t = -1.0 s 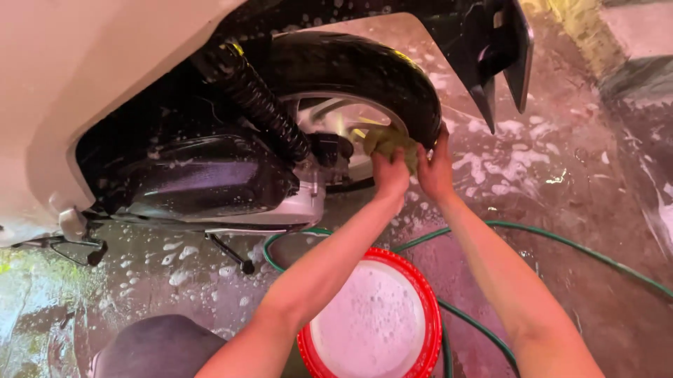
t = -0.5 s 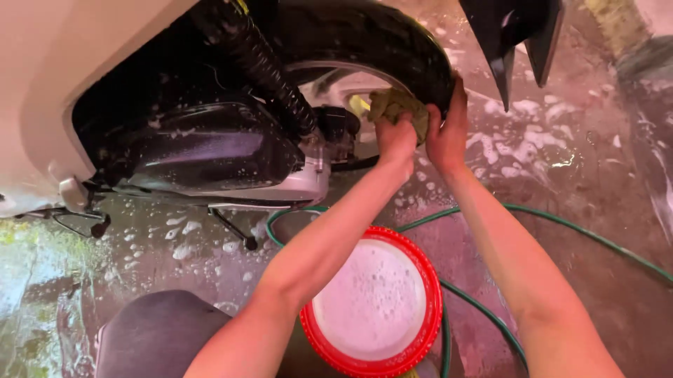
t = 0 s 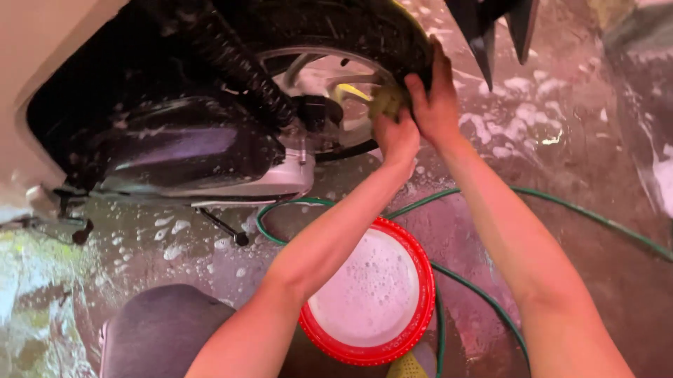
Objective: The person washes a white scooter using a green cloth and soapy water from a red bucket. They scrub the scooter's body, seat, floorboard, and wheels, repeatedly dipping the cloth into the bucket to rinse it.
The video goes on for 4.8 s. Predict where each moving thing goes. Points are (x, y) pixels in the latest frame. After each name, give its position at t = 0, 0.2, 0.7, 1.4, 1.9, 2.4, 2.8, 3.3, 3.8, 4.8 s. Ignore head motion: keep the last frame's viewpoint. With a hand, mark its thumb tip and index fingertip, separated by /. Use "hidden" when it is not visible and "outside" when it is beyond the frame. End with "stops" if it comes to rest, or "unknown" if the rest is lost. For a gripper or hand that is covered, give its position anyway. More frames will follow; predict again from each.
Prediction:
green cloth: (388, 101) (381, 101) (375, 119) (381, 91) (371, 100) (374, 108) (376, 96) (363, 87) (395, 92) (366, 79)
left hand: (401, 108)/(391, 107) (388, 110)/(376, 103) (379, 116)/(373, 123) (395, 90)/(364, 90) (377, 99)/(358, 95) (385, 108)/(369, 107) (373, 85)/(347, 89) (364, 82)/(339, 86) (399, 91)/(370, 88) (380, 87)/(364, 78)
right hand: (408, 78)/(438, 44) (415, 94)/(438, 68) (415, 78)/(438, 48) (411, 79)/(432, 39) (404, 91)/(430, 51) (418, 96)/(442, 65) (412, 104)/(435, 80) (423, 89)/(439, 59) (422, 109)/(439, 83) (404, 70)/(417, 34)

